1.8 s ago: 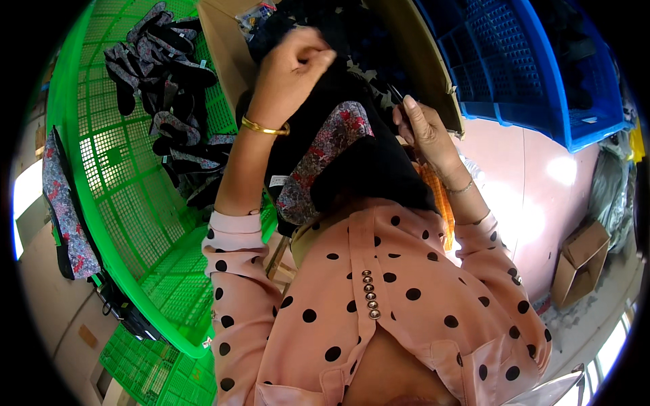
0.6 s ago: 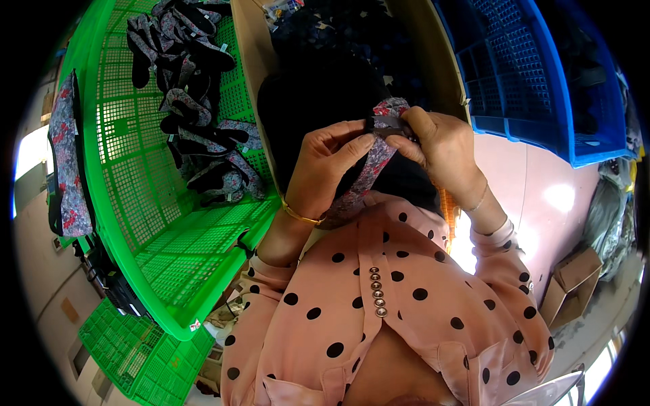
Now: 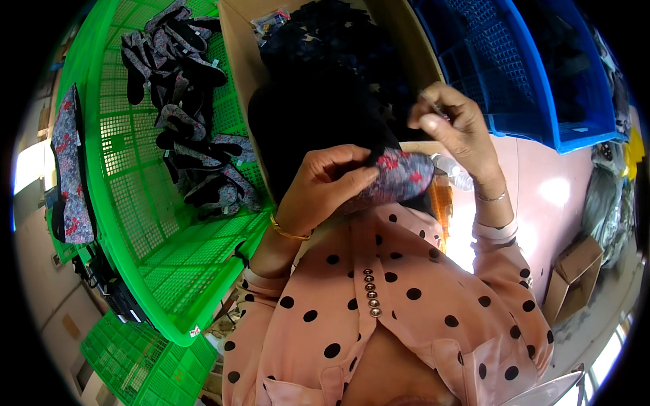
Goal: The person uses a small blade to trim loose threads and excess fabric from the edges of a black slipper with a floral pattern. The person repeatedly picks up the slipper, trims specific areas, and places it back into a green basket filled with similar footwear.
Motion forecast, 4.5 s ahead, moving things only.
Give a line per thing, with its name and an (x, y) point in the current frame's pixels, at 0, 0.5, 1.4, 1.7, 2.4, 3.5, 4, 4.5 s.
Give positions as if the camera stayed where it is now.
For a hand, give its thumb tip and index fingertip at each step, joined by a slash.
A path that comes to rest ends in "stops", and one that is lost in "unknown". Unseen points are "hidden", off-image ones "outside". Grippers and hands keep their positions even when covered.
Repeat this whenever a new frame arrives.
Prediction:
small metal thread snips: (435, 109) (381, 177) (336, 150) (364, 142) (375, 88) (368, 129) (358, 124) (377, 83)
floral slipper with black lining: (391, 178) (366, 219) (331, 167) (341, 165) (342, 152) (339, 159) (336, 162) (341, 150)
left hand: (372, 174)/(379, 162) (347, 229)/(355, 194) (310, 148)/(306, 141) (319, 149)/(315, 138) (312, 136)/(315, 119) (341, 128)/(333, 124) (324, 113)/(324, 110) (310, 138)/(303, 103)
right hand: (421, 116)/(415, 118) (372, 222)/(369, 205) (345, 160)/(343, 140) (373, 147)/(367, 130) (358, 100)/(361, 100) (366, 143)/(389, 134) (359, 128)/(376, 126) (362, 106)/(360, 96)

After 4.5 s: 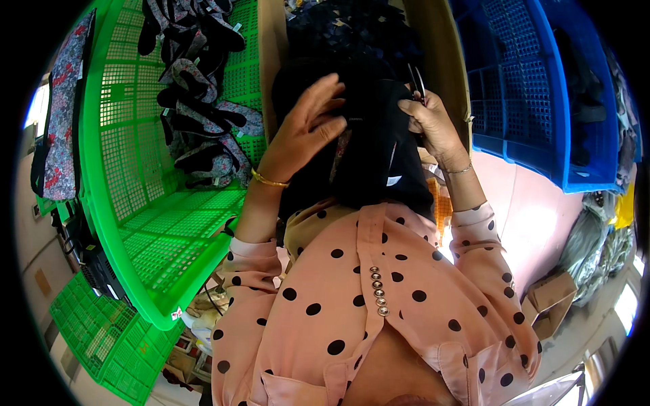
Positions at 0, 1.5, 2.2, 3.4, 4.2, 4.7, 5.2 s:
small metal thread snips: (418, 85) (415, 192) (409, 155) (442, 183) (435, 129) (436, 175) (410, 125)
floral slipper with black lining: (368, 142) (386, 202) (378, 190) (374, 164) (397, 124) (418, 214) (394, 220)
left hand: (344, 123)/(341, 85) (397, 180)/(390, 178) (375, 141)/(370, 144) (379, 197)/(385, 176) (413, 176)/(384, 147) (413, 237)/(410, 207) (401, 220)/(398, 206)
right hand: (399, 103)/(397, 93) (403, 203)/(404, 186) (406, 166)/(417, 164) (418, 186)/(429, 165) (409, 139)/(413, 132) (418, 184)/(417, 167) (409, 211)/(393, 193)

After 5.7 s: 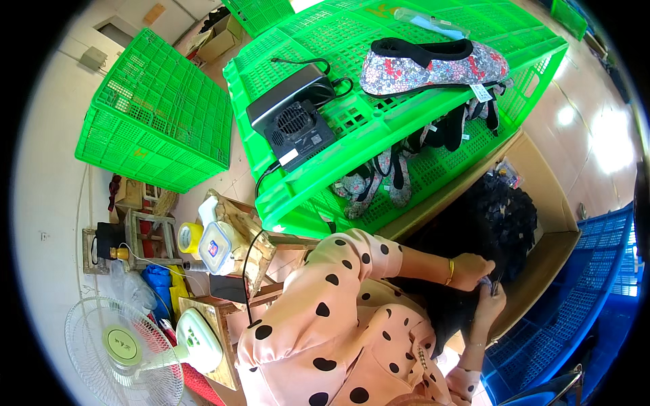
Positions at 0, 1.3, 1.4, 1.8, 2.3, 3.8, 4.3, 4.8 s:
small metal thread snips: (494, 286) (494, 292) (498, 292) (523, 299) (553, 306) (473, 310) (493, 306) (488, 292)
floral slipper with black lining: (465, 299) (470, 296) (474, 294) (585, 374) hidden hidden hidden hidden
floral slipper with black lining: (399, 179) (399, 179) (399, 179) (400, 183) (415, 183) (444, 292) (447, 291) (459, 294)
left hand: (477, 283)/(482, 274) (475, 274)/(484, 267) (479, 274)/(485, 265) (395, 197)/(394, 188) (412, 196)/(408, 188) (490, 303)/(486, 295) (506, 269)/(504, 262) (474, 293)/(482, 293)
right hand: (486, 284)/(487, 292) (488, 290)/(495, 291) (496, 292)/(499, 294) (562, 390)/(558, 383) (553, 313)/(541, 304) (472, 311)/(469, 319) (492, 310)/(478, 320) (488, 295)/(483, 294)

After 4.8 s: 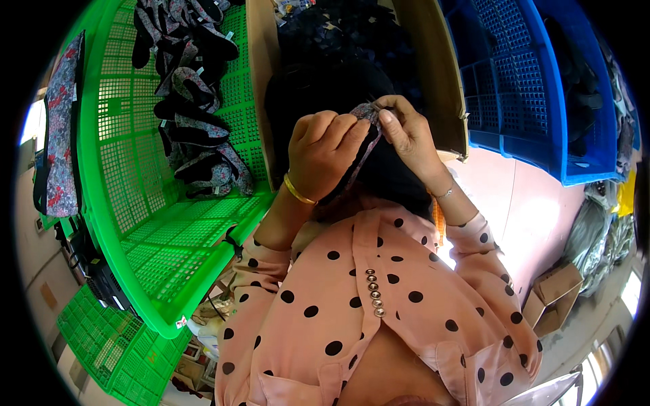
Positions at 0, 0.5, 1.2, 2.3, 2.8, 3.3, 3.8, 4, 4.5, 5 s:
small metal thread snips: (378, 108) (367, 104) (384, 139) (405, 140) (402, 142) (417, 168) (392, 184) (380, 192) (380, 159) (395, 144)
floral slipper with black lining: (355, 147) (345, 150) (360, 179) (372, 176) (377, 180) (409, 221) (374, 219) (371, 222) (357, 175) (366, 164)
left hand: (360, 131)/(366, 122) (329, 150)/(322, 143) (364, 153)/(367, 143) (369, 149)/(379, 140) (377, 154)/(386, 144) (394, 212)/(402, 194) (372, 255)/(371, 199) (371, 263)/(381, 222) (348, 177)/(347, 164) (341, 142)/(344, 129)
right hand: (380, 112)/(379, 113) (360, 112)/(369, 109) (379, 155)/(404, 139) (399, 159)/(424, 142) (401, 157)/(428, 144) (413, 195)/(401, 175) (378, 221)/(388, 202) (377, 230)/(377, 202) (371, 179)/(378, 161) (401, 146)/(400, 129)

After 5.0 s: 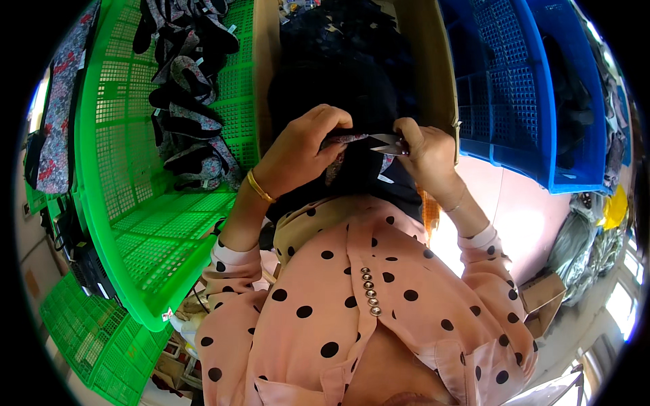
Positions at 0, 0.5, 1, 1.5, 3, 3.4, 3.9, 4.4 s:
small metal thread snips: (390, 144) (410, 129) (401, 134) (402, 134) (388, 135) (384, 132) (390, 113) (414, 125)
floral slipper with black lining: (361, 162) (350, 157) (351, 173) (350, 174) (353, 159) (353, 157) (354, 147) (341, 138)
left hand: (339, 139)/(343, 127) (328, 132)/(333, 117) (362, 123)/(363, 114) (359, 125)/(363, 111) (362, 130)/(367, 115) (368, 120)/(366, 115) (347, 132)/(332, 91) (333, 105)/(325, 87)
right hand: (396, 147)/(397, 130) (404, 138)/(412, 134) (391, 144)/(409, 142) (394, 145)/(408, 143) (382, 144)/(401, 142) (379, 143)/(398, 141) (379, 120)/(387, 118) (390, 139)/(399, 113)

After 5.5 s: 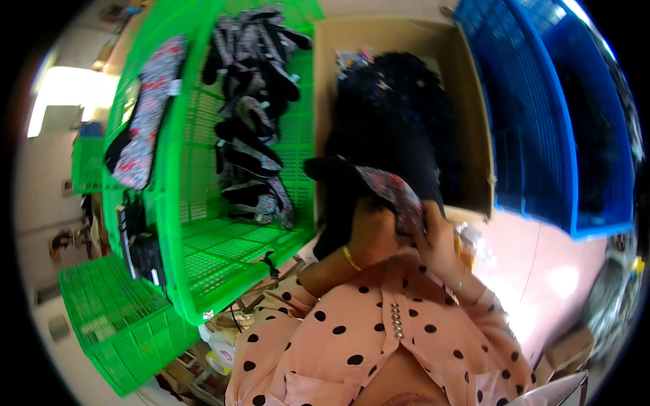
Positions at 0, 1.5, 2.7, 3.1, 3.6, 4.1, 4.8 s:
small metal thread snips: hidden hidden (419, 137) (462, 120) (509, 104) (415, 148) (442, 187)
floral slipper with black lining: (376, 191) (413, 196) (402, 174) (581, 120) hidden hidden hidden
floral slipper with black lining: (282, 202) (282, 202) (282, 202) (275, 191) (304, 195) (352, 183) (382, 222)
left hand: (418, 236)/(408, 205) (404, 171)/(402, 163) (390, 154)/(389, 138) (288, 190)/(285, 188) (309, 192)/(299, 189) (371, 213)/(384, 192) (417, 188)/(411, 189)
right hand: (413, 220)/(418, 209) (412, 168)/(416, 163) (415, 147)/(425, 140) (578, 136)/(568, 136) (512, 103)/(494, 105) (393, 163)/(406, 158) (442, 194)/(447, 201)

